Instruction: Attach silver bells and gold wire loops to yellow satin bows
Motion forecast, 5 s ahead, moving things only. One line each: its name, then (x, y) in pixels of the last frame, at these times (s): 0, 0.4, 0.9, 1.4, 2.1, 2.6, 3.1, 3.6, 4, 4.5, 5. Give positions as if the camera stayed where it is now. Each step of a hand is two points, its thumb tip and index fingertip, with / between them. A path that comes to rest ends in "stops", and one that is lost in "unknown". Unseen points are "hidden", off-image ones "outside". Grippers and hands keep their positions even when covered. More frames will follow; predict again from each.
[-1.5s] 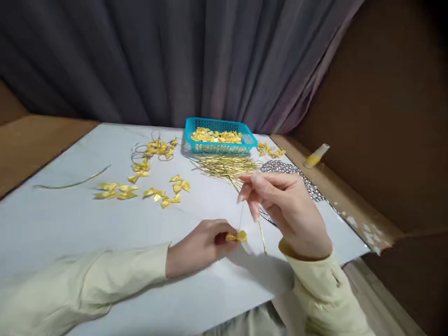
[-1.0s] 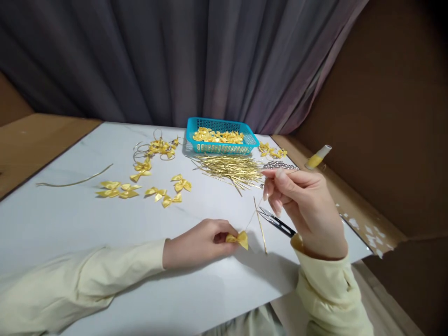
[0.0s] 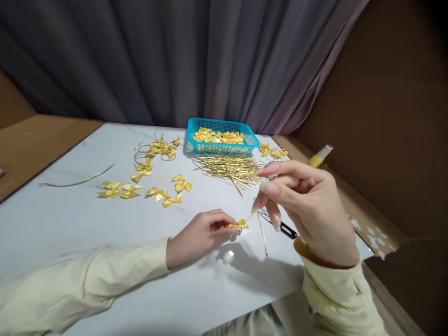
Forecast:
yellow satin bow: (239, 225) (239, 229) (236, 227) (238, 231) (238, 232) (239, 231) (238, 232) (237, 236) (237, 238) (234, 242) (231, 240)
small silver bell: (239, 231) (237, 234) (234, 235) (235, 237) (233, 238) (233, 238) (233, 237) (232, 241) (231, 241) (226, 243) (223, 240)
needle with thin gold thread: (260, 203) (263, 192) (258, 183) (246, 198) (238, 216) (239, 216) (238, 216) (240, 222) (237, 221) hidden hidden
left hand: (238, 228)/(241, 231) (238, 227)/(241, 235) (236, 227)/(235, 227) (237, 229)/(240, 233) (237, 229)/(237, 232) (237, 229)/(239, 230) (238, 227)/(237, 233) (237, 228)/(236, 236) (238, 228)/(235, 236) (236, 230)/(231, 239) (235, 227)/(234, 235)
right hand: (261, 185)/(262, 180) (263, 165)/(276, 176) (263, 160)/(258, 157) (253, 191)/(249, 200) (255, 214)/(249, 225) (255, 213)/(248, 224) (252, 212)/(244, 222) (251, 212)/(241, 222) (249, 215)/(240, 224) (246, 219)/(236, 230) (250, 224)/(235, 231)

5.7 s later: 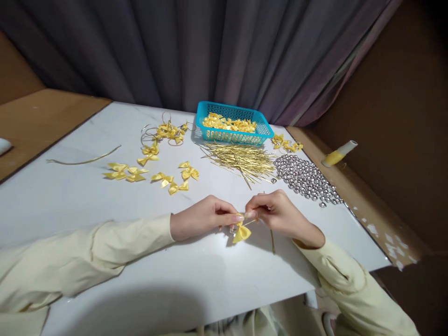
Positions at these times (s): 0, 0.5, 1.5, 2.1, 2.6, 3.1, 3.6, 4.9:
yellow satin bow: (240, 231) (240, 223) (248, 196) (246, 186) (246, 194) (243, 189) (242, 179) (245, 182)
small silver bell: (232, 231) (236, 225) (244, 211) (246, 201) (244, 211) (240, 212) (242, 200) (243, 213)
needle with thin gold thread: (247, 220) hidden hidden hidden hidden hidden hidden (252, 203)
left hand: (245, 219)/(237, 232) (243, 210)/(238, 225) (246, 195)/(246, 206) (240, 192)/(250, 194) (242, 197)/(252, 201) (239, 194)/(249, 196) (236, 181)/(244, 181) (238, 180)/(243, 188)
right hand: (253, 212)/(249, 220) (245, 210)/(244, 216) (252, 184)/(252, 191) (255, 184)/(250, 189) (253, 190)/(246, 194) (252, 202)/(237, 198) (249, 190)/(243, 186) (239, 189)/(232, 196)

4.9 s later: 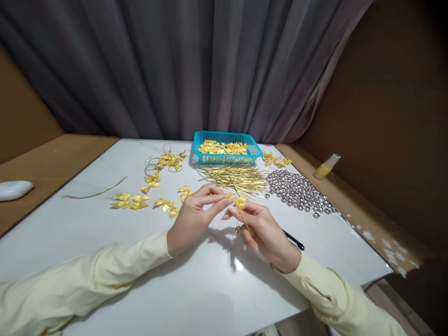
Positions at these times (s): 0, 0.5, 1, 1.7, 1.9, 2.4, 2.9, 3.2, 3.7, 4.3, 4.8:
yellow satin bow: (237, 202) (238, 202) (240, 200) (235, 192) (235, 191) (234, 188) (235, 188) (234, 189) (234, 189) (234, 192) (234, 195)
small silver bell: (237, 230) (238, 229) (239, 229) (235, 220) (237, 208) (229, 204) (229, 203) (226, 205) (225, 202) (230, 198) (230, 202)
needle with thin gold thread: (244, 220) hidden hidden (239, 205) (240, 202) (250, 200) (260, 202) (263, 204) (271, 205) (275, 206) (284, 193)
left hand: (231, 201)/(236, 208) (239, 206)/(241, 210) (236, 202)/(240, 206) (232, 192)/(232, 202) (232, 192)/(232, 204) (232, 188)/(234, 192) (232, 188)/(233, 202) (231, 187)/(236, 196) (231, 188)/(235, 195) (230, 190)/(235, 194) (231, 193)/(237, 197)
right hand: (232, 209)/(228, 216) (235, 211)/(238, 223) (233, 210)/(234, 217) (240, 205)/(244, 211) (242, 204)/(244, 211) (255, 201)/(258, 207) (265, 204)/(267, 210) (267, 205)/(270, 212) (275, 207)/(280, 213) (279, 209)/(282, 211) (298, 198)/(304, 203)

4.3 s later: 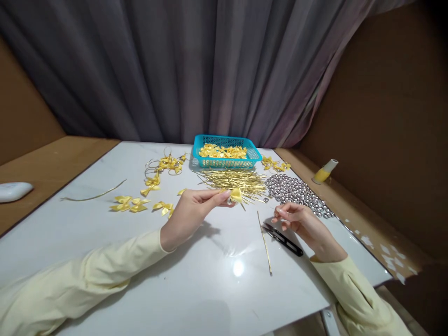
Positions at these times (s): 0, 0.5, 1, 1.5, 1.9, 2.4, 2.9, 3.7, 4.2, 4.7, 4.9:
yellow satin bow: (234, 195) (234, 198) (240, 212) (241, 213) (239, 213) (241, 212) (241, 211) (245, 225) (246, 234) stops
small silver bell: (230, 201) (230, 205) (235, 223) (239, 227) (237, 222) (239, 219) (238, 216) (241, 230) (246, 242) (247, 244) hidden
needle with thin gold thread: (275, 210) (283, 196) (268, 210) (254, 223) (243, 233) (249, 239) (253, 244) hidden hidden hidden hidden
left hand: (231, 193)/(235, 197) (232, 196)/(238, 200) (239, 211)/(240, 222) (238, 213)/(243, 224) (237, 211)/(240, 220) (239, 209)/(245, 218) (238, 208)/(246, 210) (242, 220)/(244, 240) (245, 234)/(245, 253) (247, 245)/(250, 250) (247, 242)/(247, 252)
right hand: (278, 212)/(281, 215) (298, 202)/(304, 206) (243, 236)/(241, 229) (241, 232)/(240, 232) (249, 235)/(244, 235) (252, 238)/(257, 259) (259, 239)/(264, 256) (263, 232)/(254, 232) (255, 232)/(251, 247) (256, 234)/(251, 248) (254, 235)/(250, 252)

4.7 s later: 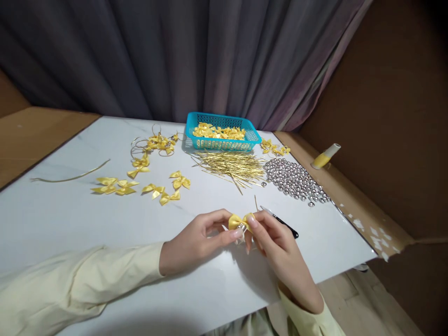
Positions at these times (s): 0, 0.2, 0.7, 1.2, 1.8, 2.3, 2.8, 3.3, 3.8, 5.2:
yellow satin bow: (240, 222) (239, 222) (241, 221) (243, 228) (240, 229) (241, 224) (242, 227) (242, 234) (239, 237) (239, 226)
small silver bell: (242, 231) hidden hidden hidden hidden (234, 228) (235, 231) (234, 237) hidden hidden
left hand: (242, 232)/(245, 237) (241, 229)/(241, 239) (241, 225)/(243, 230) (242, 236)/(243, 234) (246, 234)/(244, 233) (243, 215)/(240, 225) (243, 217)/(242, 228) (243, 223)/(245, 229) (237, 209)/(249, 231) (240, 219)/(241, 229)
right hand: (251, 221)/(245, 235) (250, 222)/(245, 239) (252, 220)/(246, 238) (243, 232)/(245, 237) (244, 226)/(244, 244) (249, 242)/(236, 240) (246, 239)/(251, 253) (250, 237)/(246, 225) (247, 241)/(247, 247) (252, 231)/(251, 244)

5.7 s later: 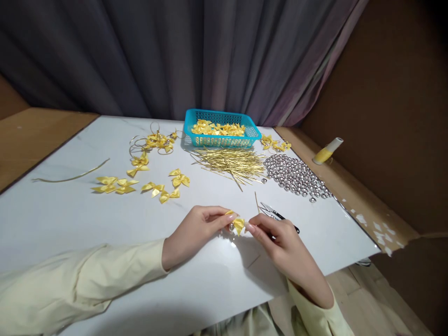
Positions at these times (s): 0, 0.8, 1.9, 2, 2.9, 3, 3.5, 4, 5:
yellow satin bow: (237, 222) (238, 229) (240, 247) (239, 243) (231, 246) (249, 264) (241, 237) (238, 235) (237, 233)
small silver bell: (232, 231) hidden (237, 248) (235, 246) (234, 253) (244, 259) (244, 245) hidden hidden
needle with thin gold thread: (246, 226) hidden (249, 234) (248, 233) (245, 242) (247, 242) (252, 231) (253, 232) hidden
left hand: (237, 216)/(240, 225) (244, 231)/(246, 229) (247, 233)/(249, 238) (245, 232)/(248, 235) (245, 223)/(247, 232) (248, 232)/(248, 241) (250, 253)/(256, 251) (247, 227)/(249, 243) (242, 218)/(242, 227)
right hand: (250, 228)/(248, 241) (249, 225)/(246, 238) (252, 229)/(253, 242) (252, 230)/(253, 243) (249, 246)/(258, 263) (251, 244)/(258, 262) (256, 228)/(258, 244) (257, 230)/(255, 245) (243, 234)/(240, 237)

